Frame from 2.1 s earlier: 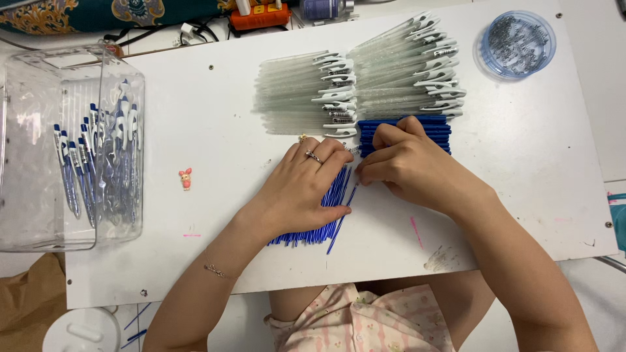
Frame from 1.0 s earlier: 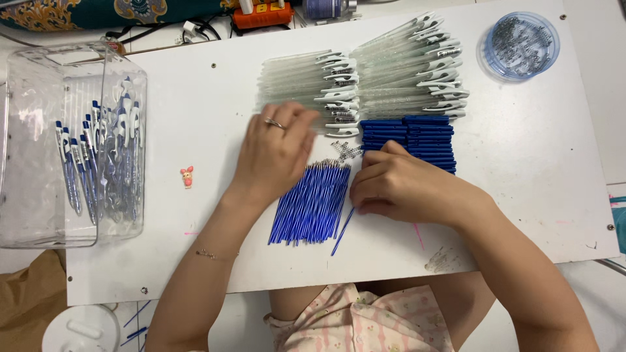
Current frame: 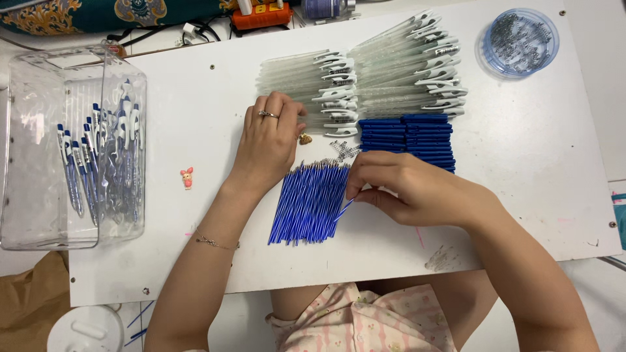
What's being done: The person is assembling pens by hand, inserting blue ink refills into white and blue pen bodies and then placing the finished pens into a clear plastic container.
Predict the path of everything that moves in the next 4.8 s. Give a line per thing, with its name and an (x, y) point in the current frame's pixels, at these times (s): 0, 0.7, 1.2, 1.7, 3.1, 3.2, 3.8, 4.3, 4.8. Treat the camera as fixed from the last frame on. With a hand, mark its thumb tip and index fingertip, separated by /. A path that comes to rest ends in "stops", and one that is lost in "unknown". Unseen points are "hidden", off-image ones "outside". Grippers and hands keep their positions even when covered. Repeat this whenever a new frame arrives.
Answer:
blue ink refill: (350, 203) (447, 87) (378, 114) hidden hidden hidden hidden hidden hidden
clear pen barrel with white clip: (315, 130) (338, 131) (344, 135) (338, 130) (326, 132) (327, 134) (334, 146) (331, 143) (68, 115)
blue pen plunger: hidden hidden hidden hidden (384, 123) (384, 123) (374, 145) (373, 141) (62, 80)
left hand: (301, 121)/(300, 117) (326, 140)/(342, 134) (330, 149)/(348, 137) (325, 142)/(344, 132) (302, 127)/(323, 126) (303, 129)/(327, 127) (328, 134)/(335, 132) (325, 138)/(334, 131) (88, 143)/(65, 134)
right hand: (352, 198)/(350, 201) (411, 106)/(410, 100) (380, 136)/(381, 120) (387, 159)/(387, 165) (417, 114)/(401, 115) (426, 112)/(402, 118) (374, 148)/(376, 137) (373, 142)/(372, 128) (383, 130)/(377, 116)

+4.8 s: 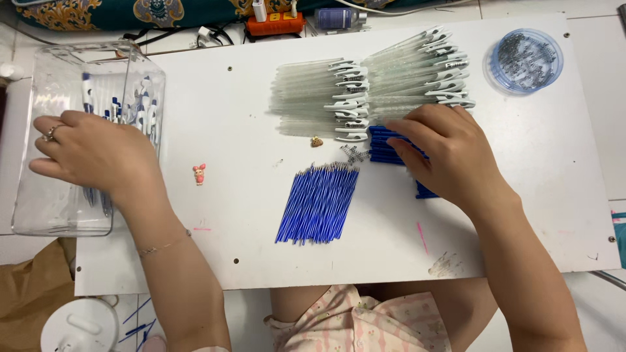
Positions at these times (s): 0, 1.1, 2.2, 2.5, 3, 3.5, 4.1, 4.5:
blue ink refill: hidden hidden (369, 183) (381, 181) (380, 168) hidden hidden hidden
blue ink refill: hidden hidden hidden (371, 197) (380, 206) stops
left hand: (104, 138)/(83, 128) (350, 152)/(345, 153) (340, 147)/(336, 149) (339, 144)/(345, 145) (335, 144)/(348, 149) (334, 130)/(340, 128) (310, 129)/(309, 126) (310, 125)/(311, 127)
right hand: (394, 138)/(389, 124) (361, 210)/(351, 209) (376, 197)/(376, 183) (383, 185)/(378, 171) (385, 175)/(388, 178) (394, 148)/(396, 165) (415, 130)/(409, 145) (417, 125)/(413, 142)

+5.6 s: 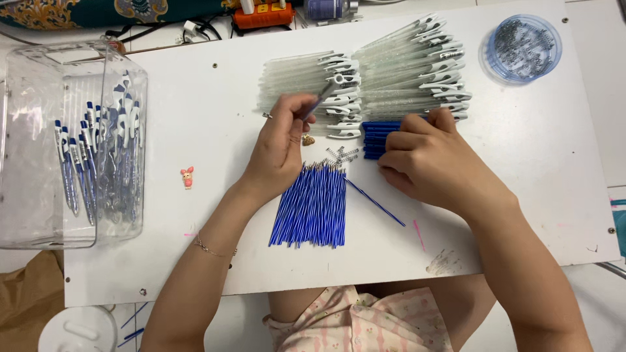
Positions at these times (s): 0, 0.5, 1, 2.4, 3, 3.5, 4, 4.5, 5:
clear pen barrel with white clip: (316, 104) (323, 108) (317, 115) (331, 128) (335, 143) (335, 147) (338, 149) (245, 72) hidden
blue pen plunger: hidden hidden (393, 166) (387, 125) (379, 146) (381, 148) (384, 148) hidden hidden
left hand: (301, 121)/(316, 104) (306, 124)/(322, 108) (311, 123)/(320, 117) (307, 123)/(330, 118) (327, 128)/(335, 131) (326, 131)/(333, 132) (323, 130)/(333, 136) (192, 84)/(199, 76) (93, 133)/(63, 125)
right hand: (382, 162)/(393, 170) (379, 165)/(390, 169) (381, 159)/(386, 160) (420, 115)/(403, 119) (369, 148)/(388, 147) (378, 148)/(385, 148) (396, 138)/(390, 150) (366, 148)/(372, 149) (348, 151)/(338, 141)

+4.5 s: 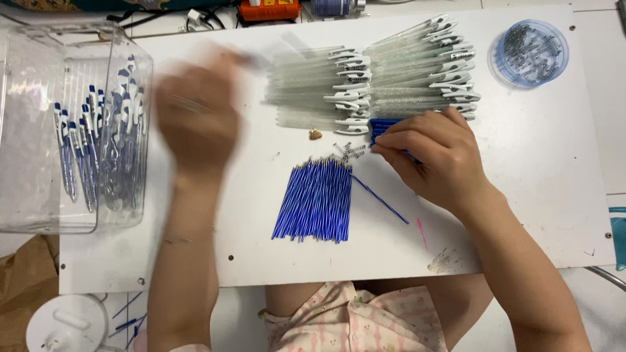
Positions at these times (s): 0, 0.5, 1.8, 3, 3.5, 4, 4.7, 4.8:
blue ink refill: hidden hidden hidden hidden (341, 180) (415, 124) (460, 81) (462, 83)
small metal spring: hidden hidden hidden (356, 156) (373, 149) (391, 142) (417, 136) (420, 137)
left hand: (202, 72)/(209, 63) (93, 119)/(62, 109) (321, 164)/(314, 173) (343, 156)/(350, 167) (342, 153)/(353, 160) (329, 146)/(326, 152) (320, 127)/(315, 124) (309, 124)/(310, 121)
right hand: (375, 144)/(382, 146) (355, 147)/(346, 136) (357, 152)/(357, 150) (363, 147)/(363, 152) (350, 167)/(352, 170) (390, 142)/(388, 140) (428, 128)/(425, 123) (431, 129)/(427, 124)

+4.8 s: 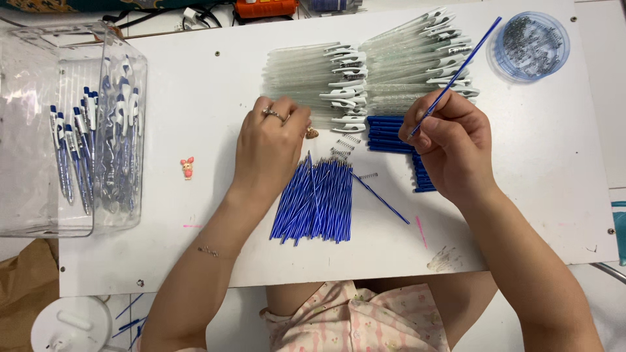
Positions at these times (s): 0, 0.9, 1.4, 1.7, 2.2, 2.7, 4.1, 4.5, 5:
blue ink refill: (456, 76) (453, 76) (460, 95) (464, 97) (460, 110) (447, 100) hidden hidden hidden
clear pen barrel with white clip: (321, 126) (322, 125) (349, 133) (349, 134) (351, 138) (352, 137) (325, 120) (324, 118) (325, 125)
blue pen plunger: hidden hidden hidden hidden hidden hidden (396, 110) (393, 117) (386, 127)
small metal spring: (414, 132) (411, 129) (393, 120) (399, 124) (400, 130) hidden hidden hidden hidden
left hand: (303, 121)/(304, 118) (313, 109)/(310, 107) (341, 142)/(346, 139) (340, 140)/(347, 139) (343, 145)/(352, 142) (342, 145)/(352, 138) (325, 124)/(328, 113) (290, 119)/(321, 114) (323, 122)/(329, 123)
right hand: (425, 124)/(421, 119) (419, 123)/(416, 118) (404, 114)/(409, 111) (402, 119)/(407, 118) (403, 125)/(404, 126) (398, 126)/(400, 121) (418, 115)/(417, 108) (414, 114)/(416, 116) (404, 126)/(398, 124)

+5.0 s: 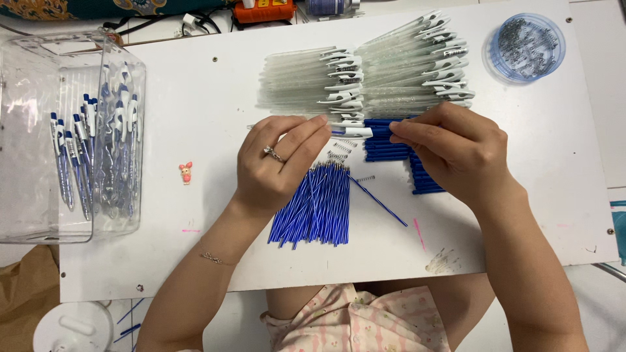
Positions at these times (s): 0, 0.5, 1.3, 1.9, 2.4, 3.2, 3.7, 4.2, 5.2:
clear pen barrel with white clip: (323, 130) (331, 141) (60, 103) hidden hidden hidden hidden hidden hidden
blue pen plunger: (383, 131) (383, 145) (62, 67) hidden hidden hidden hidden hidden hidden
blue ink refill: (379, 201) (379, 201) (379, 201) (379, 201) (393, 229) (306, 143) (313, 145) (360, 165) (394, 133)
small metal spring: (366, 178) (366, 178) (363, 174) (394, 133) (401, 132) (363, 158) (361, 158) hidden hidden
left hand: (321, 126)/(327, 127) (334, 133)/(334, 135) (75, 140)/(53, 118) (361, 193)/(365, 194) (383, 202)/(381, 215) (316, 147)/(316, 146) (322, 149)/(322, 148) (358, 162)/(369, 163) (318, 141)/(313, 136)
right hand: (402, 129)/(395, 127) (389, 139)/(382, 145) (367, 171)/(368, 176) (404, 130)/(404, 132) (406, 128)/(405, 130) (375, 160)/(364, 154) (373, 160)/(363, 155) (361, 165)/(360, 162) (390, 138)/(391, 132)

